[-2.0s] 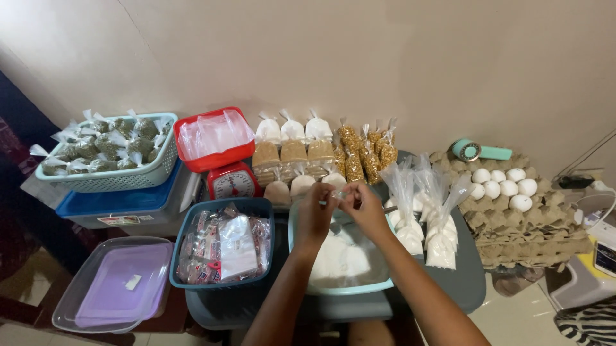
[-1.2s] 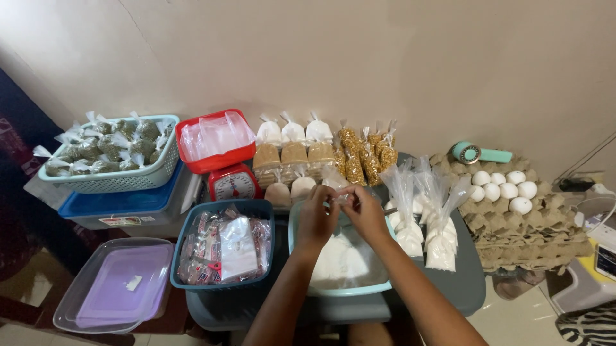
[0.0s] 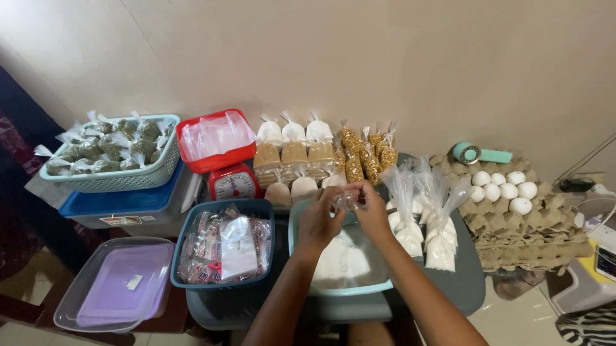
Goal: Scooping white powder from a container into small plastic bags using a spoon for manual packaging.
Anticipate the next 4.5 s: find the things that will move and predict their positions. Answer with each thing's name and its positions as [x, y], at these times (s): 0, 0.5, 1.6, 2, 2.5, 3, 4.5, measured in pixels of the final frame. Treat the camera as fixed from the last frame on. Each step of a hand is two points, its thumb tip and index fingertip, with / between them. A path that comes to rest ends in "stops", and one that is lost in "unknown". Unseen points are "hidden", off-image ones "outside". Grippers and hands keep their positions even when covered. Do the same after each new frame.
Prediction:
left hand: [337, 208]/[340, 196] [343, 205]/[340, 206] [333, 195]/[329, 192] [336, 197]/[331, 196] [332, 197]/[325, 195] [338, 203]/[332, 195] [329, 207]/[334, 204]
right hand: [343, 199]/[343, 188] [354, 197]/[348, 189] [346, 199]/[343, 197] [352, 191]/[353, 185] [349, 194]/[350, 185] [345, 209]/[353, 193] [350, 201]/[343, 205]

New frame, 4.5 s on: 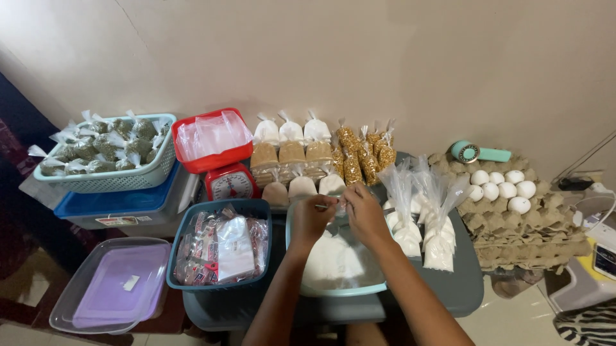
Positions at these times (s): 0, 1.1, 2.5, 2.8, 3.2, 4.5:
small clear plastic bag: [340, 204] [325, 203] [328, 210] [321, 207] [315, 204] [315, 203]
left hand: [329, 207]/[334, 205] [315, 208]/[316, 202] [319, 216]/[326, 208] [318, 211]/[322, 200] [311, 208]/[314, 196] [311, 209]/[312, 195]
right hand: [350, 202]/[343, 205] [339, 206]/[338, 203] [333, 210]/[339, 206] [358, 199]/[367, 191] [373, 207]/[369, 204] [378, 206]/[368, 213]

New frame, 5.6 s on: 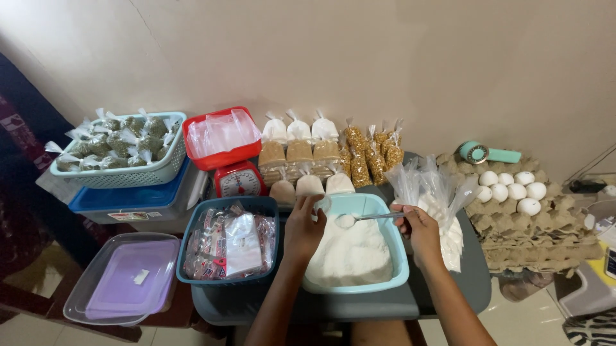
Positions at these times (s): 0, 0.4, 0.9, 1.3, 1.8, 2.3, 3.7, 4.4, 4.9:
metal spoon: [372, 216] [380, 211] [366, 201] [361, 201] [341, 202] [352, 209] [371, 217] [380, 205] [364, 200]
right hand: [408, 209]/[395, 208] [427, 205]/[411, 202] [411, 190]/[394, 191] [396, 186]/[382, 195] [349, 195]/[346, 203] [376, 206]/[362, 212] [398, 212]/[386, 211] [427, 200]/[412, 197] [407, 189]/[391, 190]

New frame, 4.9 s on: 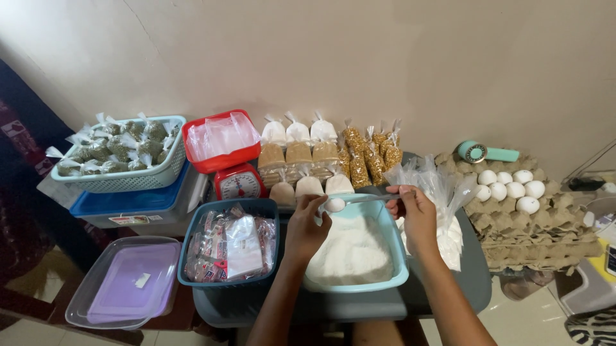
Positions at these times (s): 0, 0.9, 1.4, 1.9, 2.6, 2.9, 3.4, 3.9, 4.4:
metal spoon: [363, 200] [336, 205] [389, 214] [369, 222] [367, 218] [371, 217] [374, 200] [361, 201] [342, 196]
right hand: [406, 188]/[390, 190] [344, 203]/[341, 206] [425, 199]/[412, 208] [391, 217]/[382, 218] [394, 213]/[384, 211] [405, 211]/[392, 210] [422, 193]/[406, 193] [399, 189]/[384, 194] [356, 181]/[352, 192]

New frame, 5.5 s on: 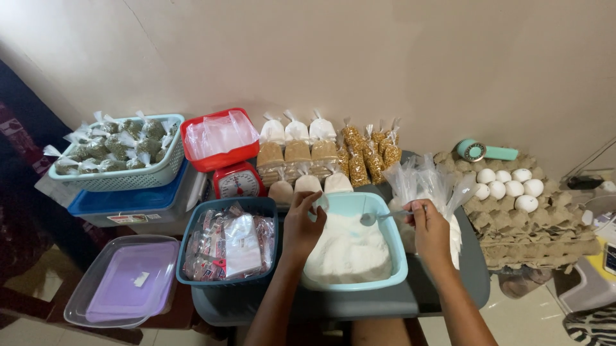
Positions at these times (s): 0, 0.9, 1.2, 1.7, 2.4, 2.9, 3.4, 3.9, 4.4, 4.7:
metal spoon: [389, 214] [357, 215] [360, 213] [369, 211] [364, 195] [352, 195] [333, 197] [377, 204] [361, 243] [360, 227]
right hand: [416, 202]/[404, 210] [376, 208]/[370, 208] [391, 205]/[380, 204] [407, 203]/[392, 203] [410, 184]/[394, 185] [380, 178]/[369, 188] [336, 199]/[337, 201] [417, 185]/[403, 194] [386, 219]/[380, 228] [386, 210]/[379, 216]

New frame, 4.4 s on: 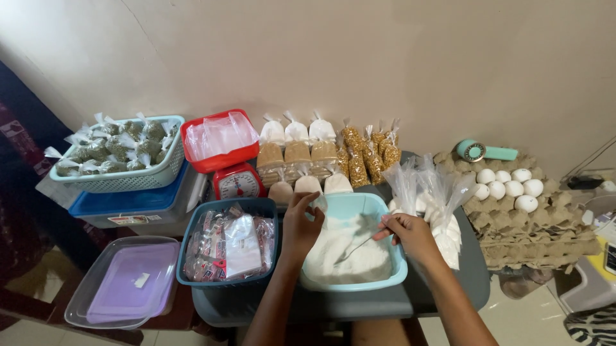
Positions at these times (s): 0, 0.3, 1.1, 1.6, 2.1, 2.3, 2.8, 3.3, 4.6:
small clear plastic bag: [319, 204] [319, 204] [319, 205] [320, 204] [320, 205] [321, 205] [321, 207] [322, 207] [340, 215]
metal spoon: [362, 243] [361, 227] [359, 215] [363, 215] [373, 205] [373, 197] [360, 195] [334, 197] hidden
left hand: [316, 208]/[319, 193] [317, 209]/[319, 193] [316, 209]/[320, 194] [317, 210]/[321, 194] [317, 210]/[321, 194] [318, 211]/[322, 195] [320, 211]/[324, 195] [320, 210]/[323, 194] [336, 204]/[342, 198]
right hand: [386, 219]/[380, 228] [386, 210]/[379, 217] [379, 206]/[374, 205] [394, 205]/[384, 204] [414, 197]/[402, 196] [418, 188]/[404, 187] [393, 182]/[381, 184] [341, 183]/[344, 188] [360, 221]/[366, 187]

